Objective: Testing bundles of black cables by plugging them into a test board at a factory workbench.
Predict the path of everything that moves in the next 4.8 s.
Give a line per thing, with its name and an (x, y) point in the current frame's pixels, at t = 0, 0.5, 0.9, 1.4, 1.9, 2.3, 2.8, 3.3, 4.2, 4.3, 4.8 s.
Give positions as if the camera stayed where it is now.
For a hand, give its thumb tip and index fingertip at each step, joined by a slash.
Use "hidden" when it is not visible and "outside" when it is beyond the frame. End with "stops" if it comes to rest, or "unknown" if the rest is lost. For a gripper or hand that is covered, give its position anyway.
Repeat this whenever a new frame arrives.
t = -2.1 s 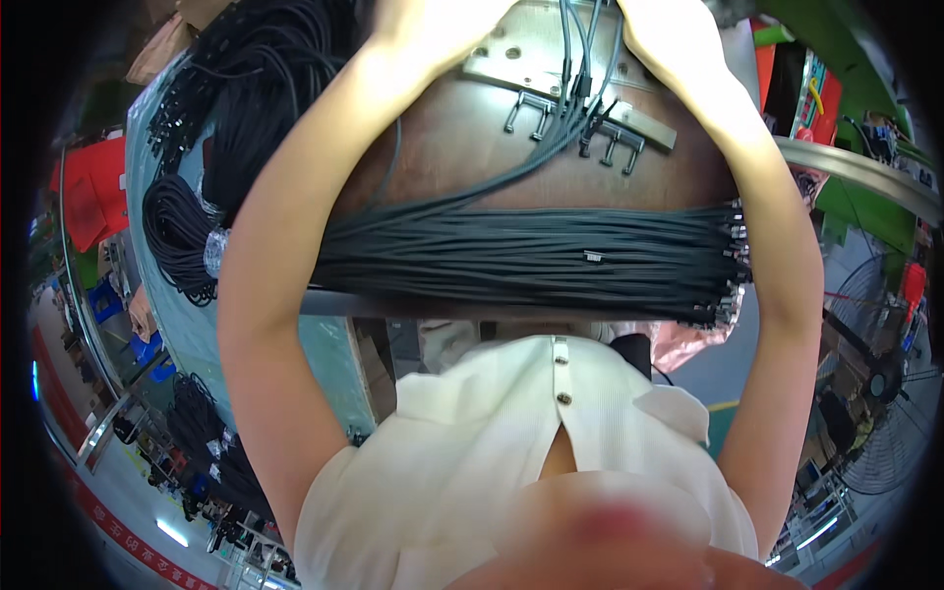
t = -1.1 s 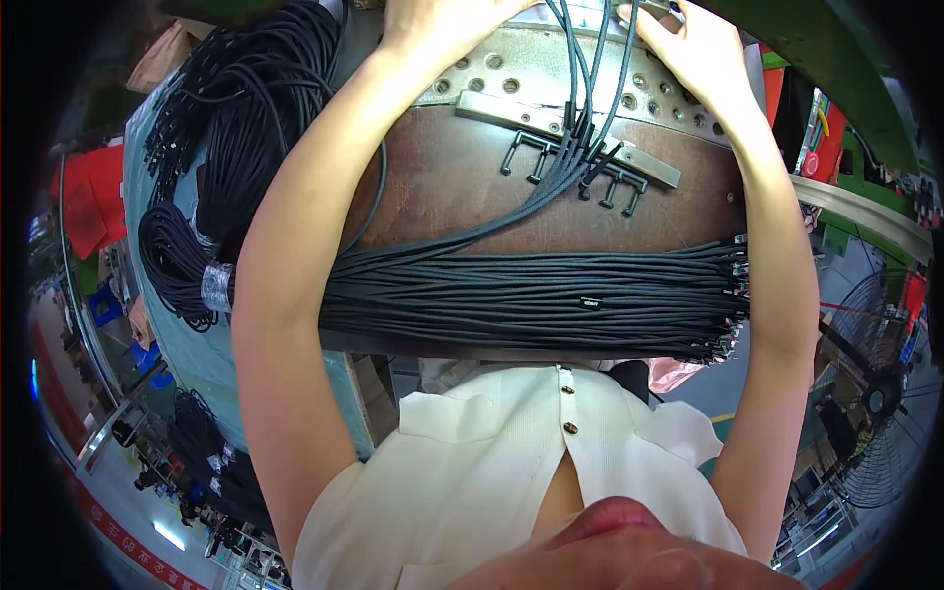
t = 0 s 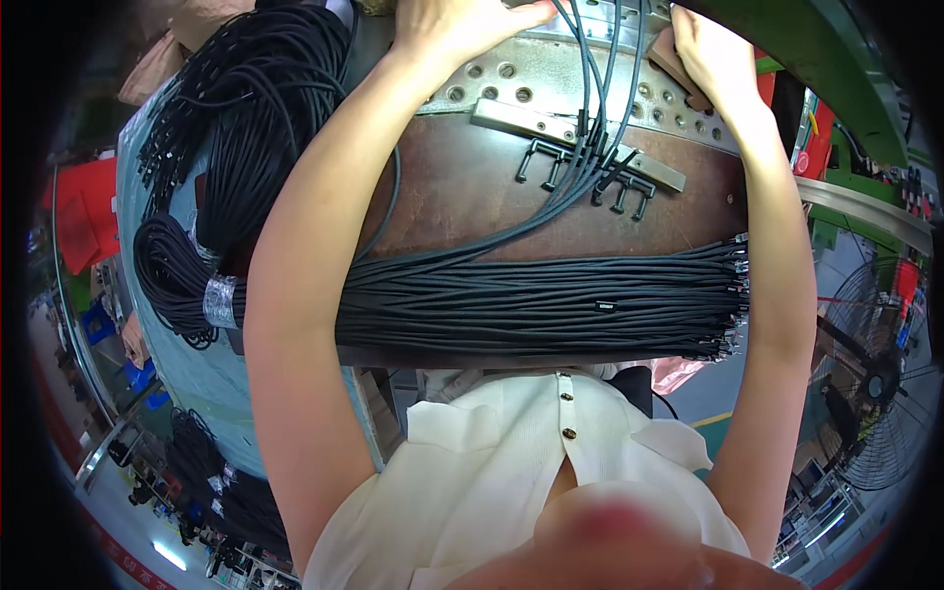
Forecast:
slotted metal fixture bar: (581, 140) (581, 140) (581, 140) (581, 140) (581, 140) (581, 140) (581, 140) (561, 107) (603, 251) stops
bunch of four black cables: hidden hidden hidden hidden hidden hidden hidden hidden (623, 296) (619, 295) (463, 273)
left hand: outside outside (425, 392)/(444, 352) (408, 313)/(397, 295) (413, 309)/(402, 286) (611, 394)/(631, 315) (387, 265)/(389, 237) (677, 327)/(645, 308) (632, 304)/(643, 314) (625, 298)/(638, 308) (495, 304)/(526, 272)
right hand: outside outside (801, 316)/(816, 299) (660, 320)/(666, 303) (669, 311)/(672, 295) (654, 224)/(673, 175) (798, 258)/(800, 238) (618, 120)/(614, 91) (697, 275)/(701, 227) (667, 304)/(666, 282) (616, 211)/(622, 205)

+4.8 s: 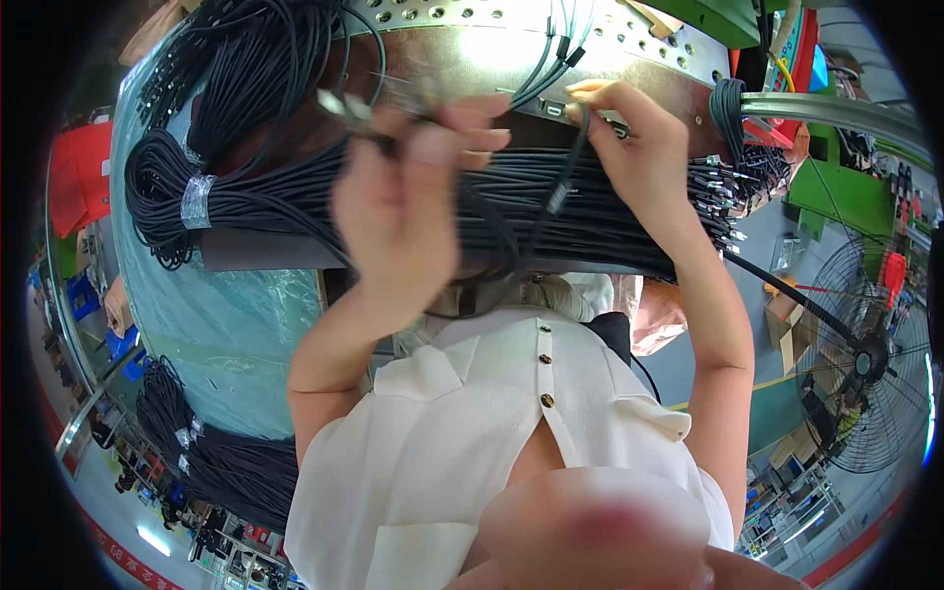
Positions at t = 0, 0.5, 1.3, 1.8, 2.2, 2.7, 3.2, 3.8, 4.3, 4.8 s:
slotted metal fixture bar: (561, 108) (561, 108) (561, 108) (561, 108) (561, 108) (561, 108) (587, 132) stops
bunch of four black cables: (552, 69) (552, 69) (552, 69) (552, 69) (552, 69) (552, 69) (552, 69) (552, 55) (584, 84) hidden
bunch of four black cables: (428, 155) (530, 166) (544, 180) (589, 209) (584, 178) (602, 166) (610, 184) (607, 192) stops
left hand: (448, 138)/(483, 126) (524, 147)/(570, 175) (545, 155)/(576, 189) (604, 209)/(611, 257) (597, 183)/(599, 223) (646, 223)/(628, 271) outside outside (587, 26)/(617, 66) (152, 76)/(182, 91)
right hand: (580, 116)/(585, 108) (563, 131)/(573, 128) (600, 135)/(591, 125) (625, 162)/(632, 147) (642, 151)/(641, 137) (641, 170)/(639, 148) (645, 157)/(655, 150) (653, 26)/(645, 11) outside (595, 78)/(597, 42)

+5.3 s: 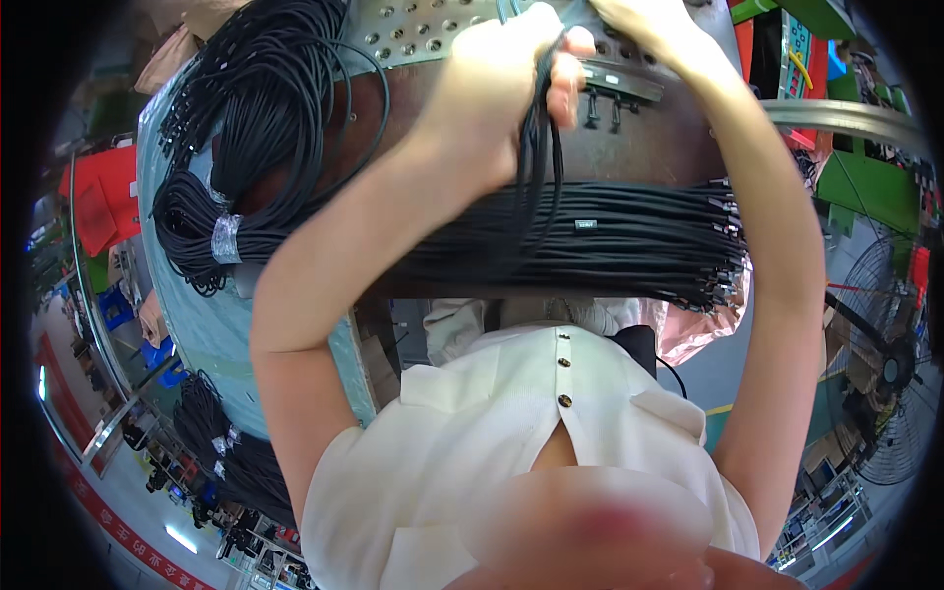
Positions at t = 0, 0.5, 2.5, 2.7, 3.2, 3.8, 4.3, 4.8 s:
slotted metal fixture bar: (602, 77) (602, 77) (602, 77) (602, 77) (602, 77) (602, 77) (537, 64) (586, 151)
black plastic molding runner: (590, 106) (590, 106) (590, 106) (590, 106) (604, 126) hidden hidden hidden
bunch of four black cables: hidden hidden hidden hidden hidden hidden (685, 238) (681, 270)
left hand: (565, 16)/(592, 54) outside (404, 259)/(395, 242) (459, 339)/(471, 305) (445, 245)/(427, 172) (450, 205)/(436, 185) (713, 259)/(687, 250) (690, 281)/(688, 296)
right hand: outside outside (674, 277)/(682, 261) (673, 352)/(670, 342) (644, 130)/(660, 100) (700, 137)/(704, 88) (591, 62)/(583, 38) (635, 132)/(622, 116)

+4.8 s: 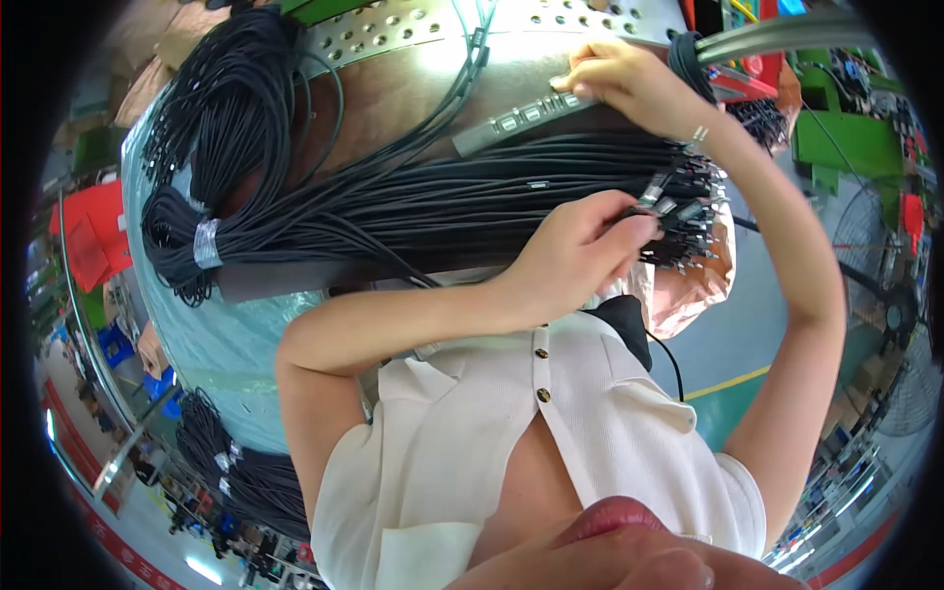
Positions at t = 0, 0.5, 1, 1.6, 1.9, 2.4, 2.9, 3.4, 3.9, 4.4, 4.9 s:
slotted metal fixture bar: (531, 117) (529, 131) (529, 131) (529, 131) (529, 131) (529, 131) (529, 131) (529, 131) (539, 136) (543, 143) (547, 135)
bunch of four black cables: (466, 74) (466, 74) (466, 74) (466, 74) (466, 74) (466, 74) (466, 74) (466, 74) (466, 74) (466, 74) (489, 52)
bunch of four black cables: (640, 212) (515, 167) (428, 177) (461, 214) (505, 171) (515, 163) (526, 181) (528, 162) (568, 166) (572, 180) (566, 176)
left hand: (650, 220)/(654, 239) (537, 170)/(547, 163) (422, 170)/(475, 174) (474, 207)/(502, 206) (500, 164)/(538, 144) (514, 155)/(553, 178) (523, 140)/(552, 181) (531, 148)/(549, 184) (558, 233)/(550, 213) (469, 32)/(474, 33) outside/(502, 1)
right hand: (579, 94)/(565, 82) (588, 160)/(582, 130) (525, 141)/(528, 127) (570, 124)/(563, 110) (556, 140)/(554, 132) (553, 138)/(546, 124) (605, 121)/(600, 104) (590, 143)/(586, 128) (619, 131)/(622, 118) (608, 142)/(610, 127) (612, 122)/(601, 104)

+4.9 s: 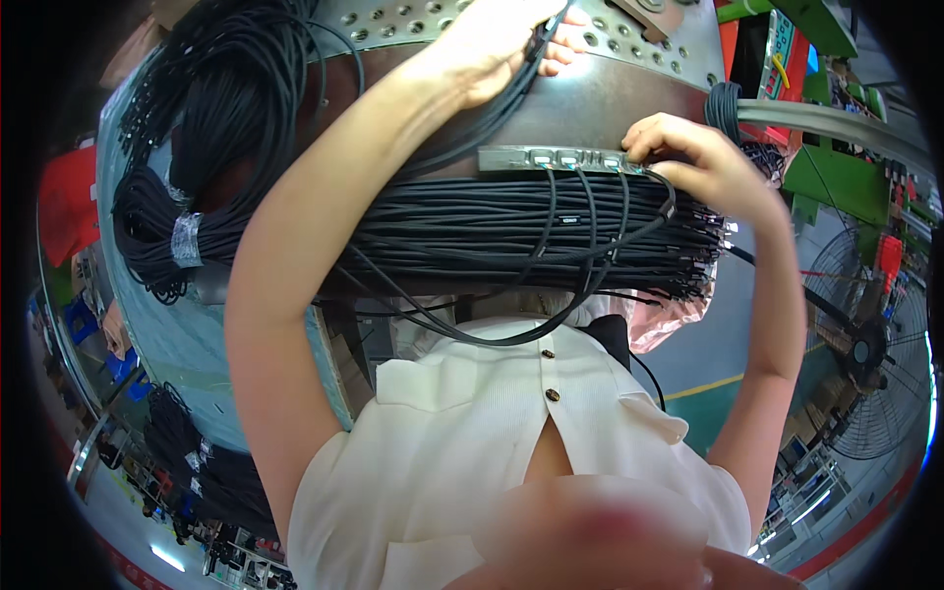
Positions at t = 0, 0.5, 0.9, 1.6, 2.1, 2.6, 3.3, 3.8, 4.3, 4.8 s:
slotted metal fixture bar: hidden hidden (537, 7) (548, 63) stops
black plastic molding runner: hidden hidden (573, 31) (564, 64) (557, 94) stops
bunch of four black cables: (531, 62) (503, 62) (281, 223) hidden hidden hidden hidden hidden hidden hidden
bunch of four black cables: (605, 218) (605, 218) (605, 218) (558, 94) (521, 28) (513, 57) stops
left hand: outside/(559, 11) outside/(580, 13) (183, 104)/(186, 162) (589, 84)/(606, 132) outside outside (364, 256)/(381, 221) (373, 285)/(356, 261) (363, 257)/(353, 236) (619, 301)/(629, 222)
right hand: (648, 163)/(638, 141) outside (596, 43)/(595, 31) outside outside outside (767, 180)/(774, 147) (642, 277)/(654, 259) (644, 263)/(648, 249) (594, 117)/(591, 92)

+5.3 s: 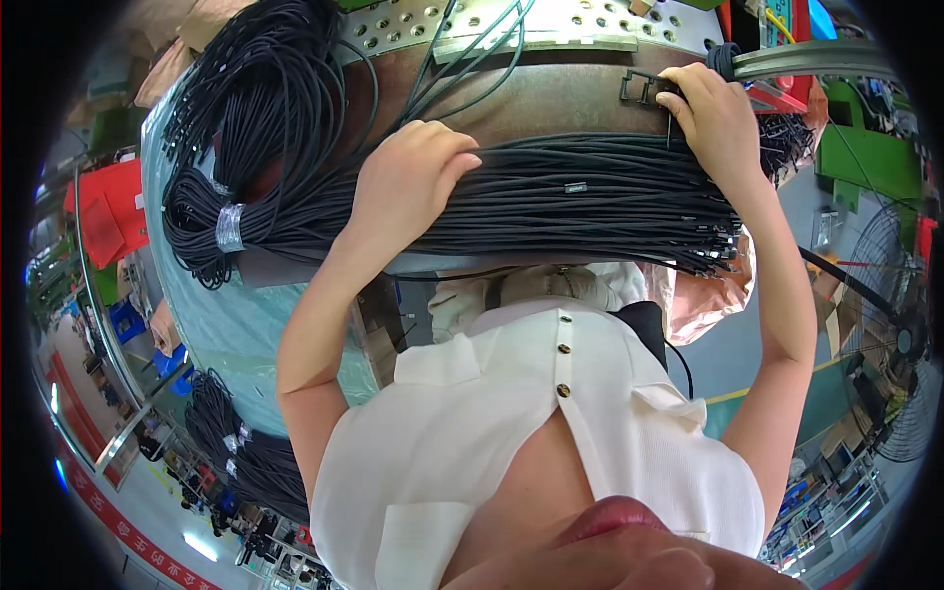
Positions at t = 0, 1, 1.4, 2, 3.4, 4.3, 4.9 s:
slotted metal fixture bar: (537, 44) (463, 37) (579, 132) stops
bunch of four black cables: hidden (622, 199) (561, 174) (550, 203) (541, 168) (557, 191) (612, 162)
left hand: (472, 166)/(469, 142) (628, 217)/(647, 237) (570, 180)/(598, 201) (559, 218)/(583, 237) (516, 143)/(574, 153) (544, 184)/(576, 180) (626, 169)/(656, 220)
right hand: (673, 96)/(676, 72) (515, 11)/outside (607, 119)/(605, 101) (618, 179)/(602, 150) (599, 156)/(572, 145) (635, 134)/(638, 117) (638, 165)/(632, 130)

